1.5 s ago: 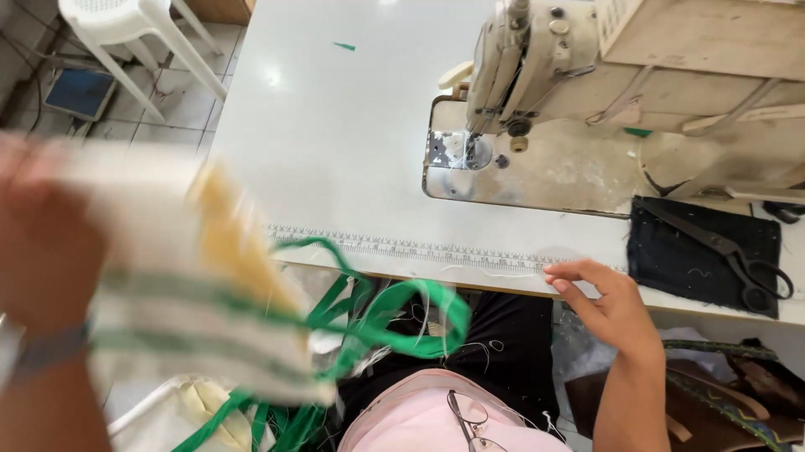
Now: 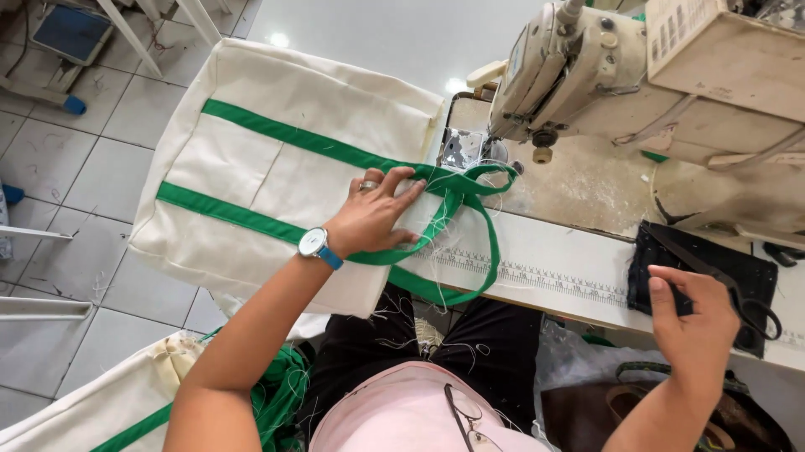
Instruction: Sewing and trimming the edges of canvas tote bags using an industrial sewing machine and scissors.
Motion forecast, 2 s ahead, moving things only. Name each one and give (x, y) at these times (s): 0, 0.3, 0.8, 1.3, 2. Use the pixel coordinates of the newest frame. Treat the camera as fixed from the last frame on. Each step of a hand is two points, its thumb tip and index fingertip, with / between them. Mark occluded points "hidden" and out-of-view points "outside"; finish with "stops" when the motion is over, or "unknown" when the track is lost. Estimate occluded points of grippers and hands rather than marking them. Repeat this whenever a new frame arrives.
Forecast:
large black scissors: (714, 276) (714, 276) (724, 279) (524, 256) (489, 252)
left hand: (417, 239)/(423, 187) (419, 222)/(420, 219) (412, 194)/(422, 194) (418, 183)/(418, 199) (426, 184)/(419, 200)
right hand: (658, 280)/(654, 272) (623, 286)/(621, 277) (654, 228)/(655, 225) (448, 240)/(455, 240) (404, 253)/(417, 246)

